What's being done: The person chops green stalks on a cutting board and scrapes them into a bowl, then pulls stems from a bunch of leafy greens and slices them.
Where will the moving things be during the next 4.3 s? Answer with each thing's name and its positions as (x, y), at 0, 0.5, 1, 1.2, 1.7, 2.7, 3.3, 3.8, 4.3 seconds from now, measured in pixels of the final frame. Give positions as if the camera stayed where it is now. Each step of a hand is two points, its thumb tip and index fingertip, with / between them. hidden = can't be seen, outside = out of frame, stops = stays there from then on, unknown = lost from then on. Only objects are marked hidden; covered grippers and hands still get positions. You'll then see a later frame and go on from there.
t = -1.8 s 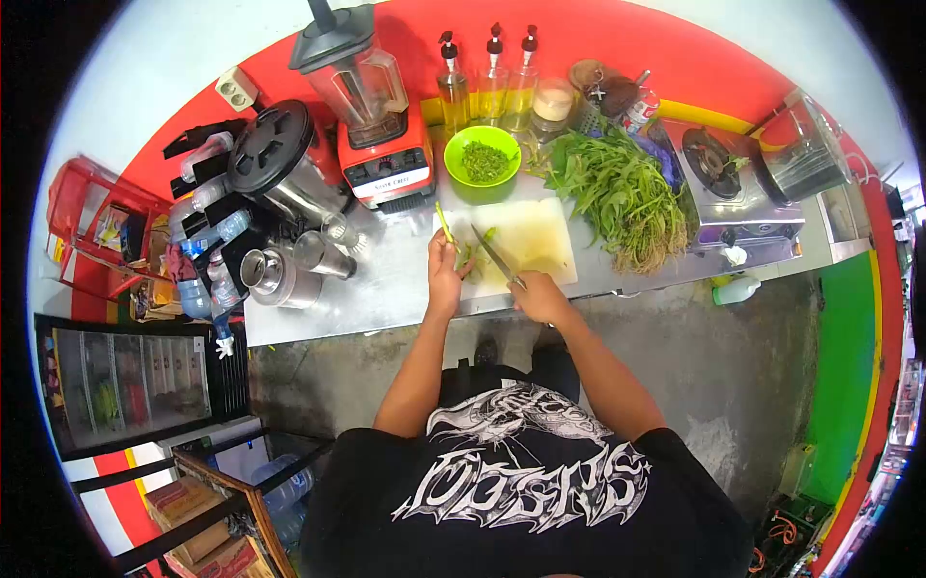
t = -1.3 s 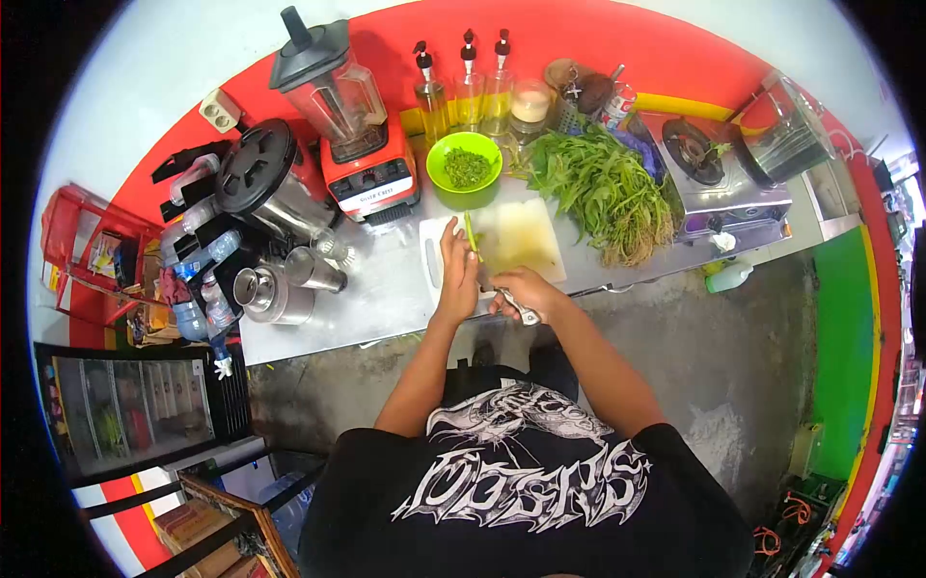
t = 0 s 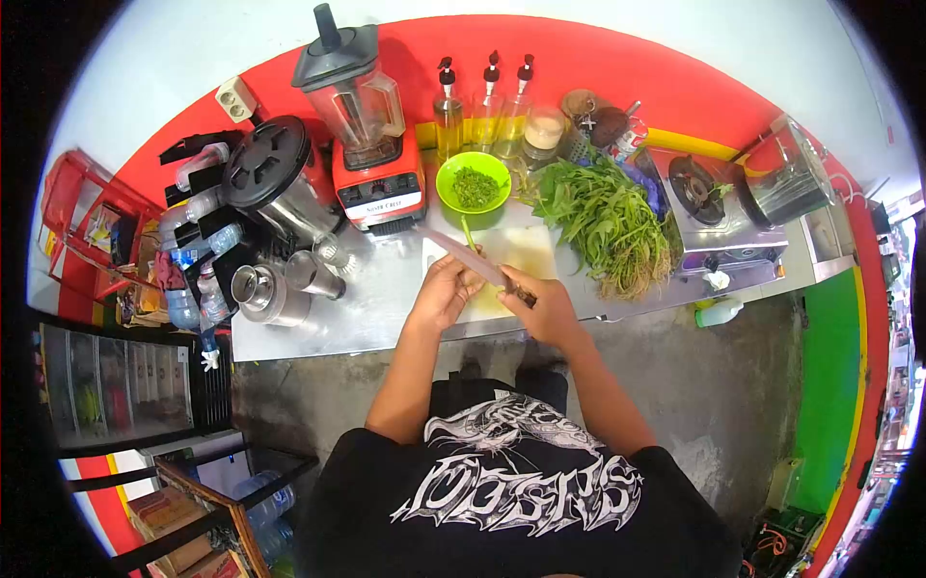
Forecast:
kitchen knife with dark handle: (477, 264) (480, 279) (483, 285) (483, 290) (470, 292) (498, 275) (504, 277) (494, 280) (490, 277)
thin green stalk: (470, 238) (477, 244) (482, 250) (481, 253) (474, 263) (501, 262) stops
left hand: (467, 252)/(477, 245) (476, 249)/(481, 252) (481, 253)/(486, 254) (481, 256)/(485, 257) (471, 265)/(484, 260) (490, 248)/(500, 247) (493, 251)/(501, 250) (488, 252)/(496, 254) (486, 246)/(496, 249)
right hand: (503, 297)/(506, 266) (509, 309)/(508, 274) (514, 316)/(514, 279) (514, 320)/(515, 282) (504, 323)/(502, 284) (527, 308)/(526, 275) (533, 307)/(531, 276) (525, 306)/(521, 273) (521, 305)/(519, 273)

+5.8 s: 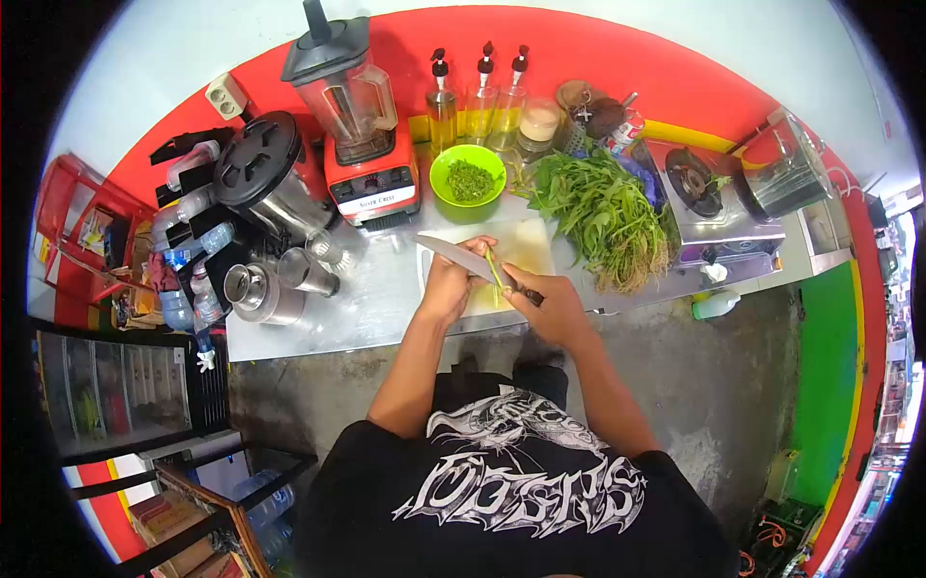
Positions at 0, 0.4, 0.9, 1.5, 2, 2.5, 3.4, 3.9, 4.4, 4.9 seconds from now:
kitchen knife with dark handle: (480, 266) (476, 256) (483, 248) (489, 250) (488, 245) (500, 252) (476, 263) (528, 271) (534, 276) (521, 264)
thin green stalk: (493, 267) (494, 268) (496, 254) (499, 253) (469, 262) (453, 274) (452, 273) (489, 271) (499, 272) (508, 273)
left hand: (482, 239)/(492, 239) (477, 249)/(490, 237) (500, 266)/(501, 272) (494, 263)/(498, 273) (463, 272)/(467, 280) (445, 282)/(440, 283) (436, 272)/(435, 269) (479, 274)/(477, 269) (509, 277)/(511, 268) (512, 276)/(514, 267)
right hand: (509, 295)/(507, 264) (508, 286)/(506, 257) (510, 283)/(515, 248) (513, 280)/(519, 249) (503, 266)/(510, 244) (508, 275)/(517, 260) (483, 293)/(489, 278) (528, 300)/(529, 306) (534, 308)/(542, 316) (526, 294)/(536, 296)

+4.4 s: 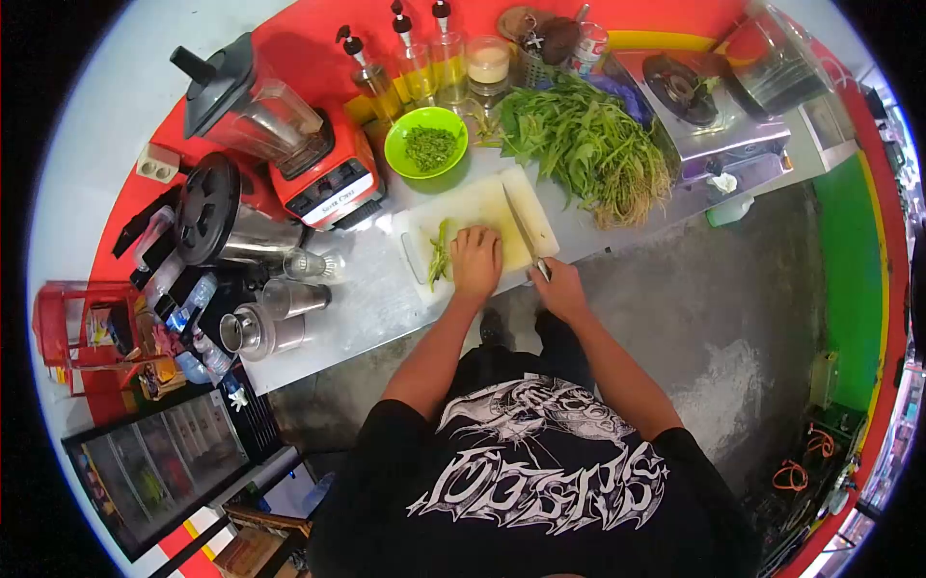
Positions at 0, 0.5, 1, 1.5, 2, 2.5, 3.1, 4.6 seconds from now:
kitchen knife with dark handle: (524, 231) (506, 223) (502, 223) (501, 220) (500, 224) (497, 227) (494, 217) (487, 221)
thin green stalk: (482, 240) (493, 238) (504, 235) hidden hidden hidden hidden (496, 242)
right hand: (532, 266)/(542, 272) (519, 254)/(531, 252) (515, 257)/(527, 255) (513, 259)/(522, 256) (519, 263)/(524, 259) (521, 265)/(523, 260) (519, 252)/(519, 245) (513, 252)/(516, 240)

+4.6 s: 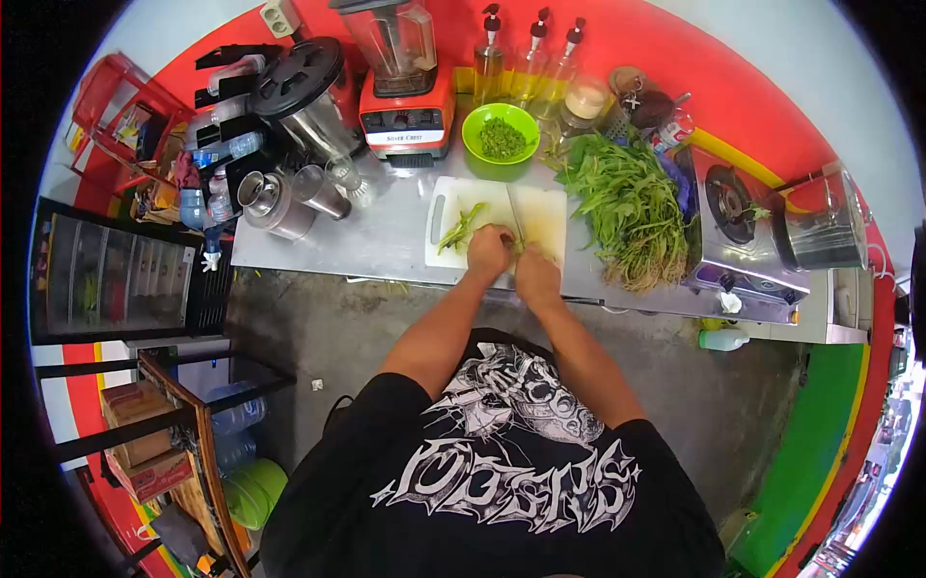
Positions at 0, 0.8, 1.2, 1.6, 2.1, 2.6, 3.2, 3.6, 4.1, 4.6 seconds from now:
kitchen knife with dark handle: (517, 223) (516, 223) (514, 223) (511, 220) (509, 224) (535, 223) (536, 229) stops
right hand: (524, 259)/(531, 251) (524, 265)/(528, 261) (522, 263)/(527, 258) (518, 261)/(524, 255) (516, 269)/(518, 265) (530, 253)/(541, 255) (537, 258)/(546, 263) (539, 272)/(544, 272) stops

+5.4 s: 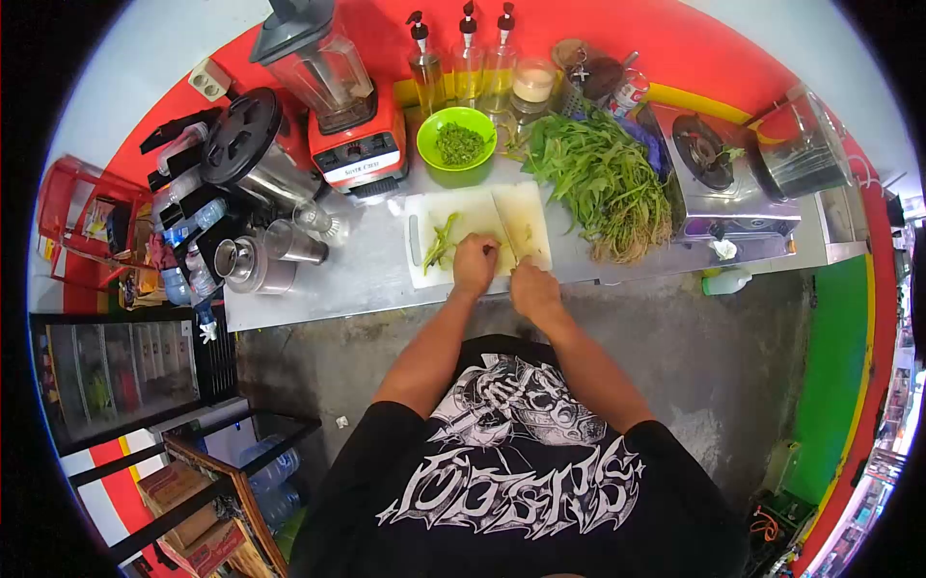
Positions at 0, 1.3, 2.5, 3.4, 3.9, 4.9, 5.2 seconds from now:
kitchen knife with dark handle: (506, 233) (502, 227) (501, 230) (500, 235) (497, 233) (526, 227) (530, 230)
right hand: (521, 273)/(527, 269) (509, 266)/(521, 264) (513, 270)/(522, 266) (509, 282)/(518, 272) (514, 279)/(520, 268) (534, 261)/(548, 256) (537, 268)/(549, 259)

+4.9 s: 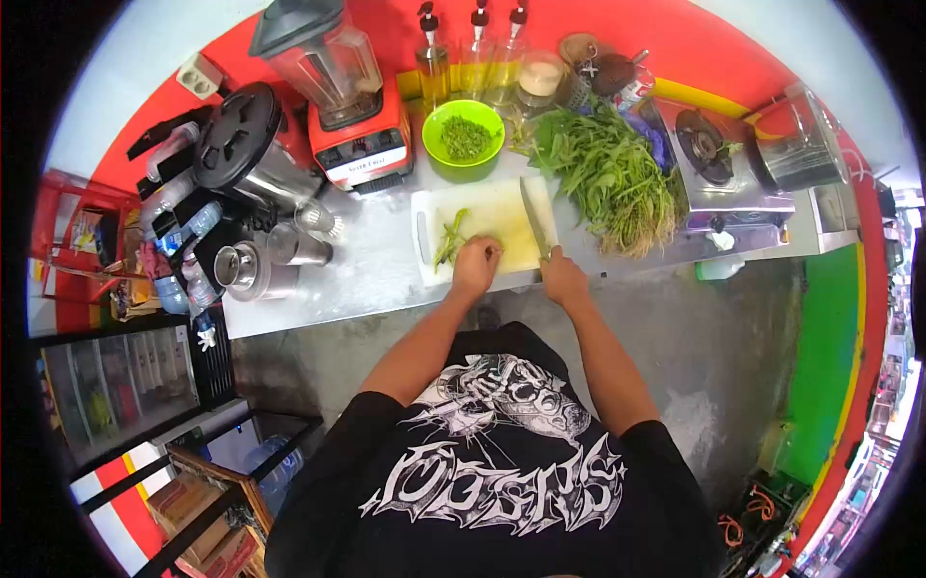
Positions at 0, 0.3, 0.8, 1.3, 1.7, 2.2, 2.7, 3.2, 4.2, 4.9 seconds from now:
kitchen knife with dark handle: (535, 223) (540, 226) (531, 230) (526, 232) (524, 234) (521, 231) (519, 227) (518, 230) (516, 230) (511, 226)
thin green stalk: (501, 251) (501, 249) (521, 251) (518, 249) stops
left hand: (499, 248)/(498, 243) (501, 248)/(500, 244) (515, 249)/(517, 245) (515, 250)/(513, 246) stops
right hand: (544, 257)/(557, 251) (548, 263)/(559, 254) (542, 268)/(549, 263) (537, 276)/(543, 270) (538, 278)/(543, 269) (533, 275)/(542, 266) (531, 268)/(541, 260) (530, 271)/(539, 264) (529, 271)/(536, 264) (524, 269)/(532, 260)

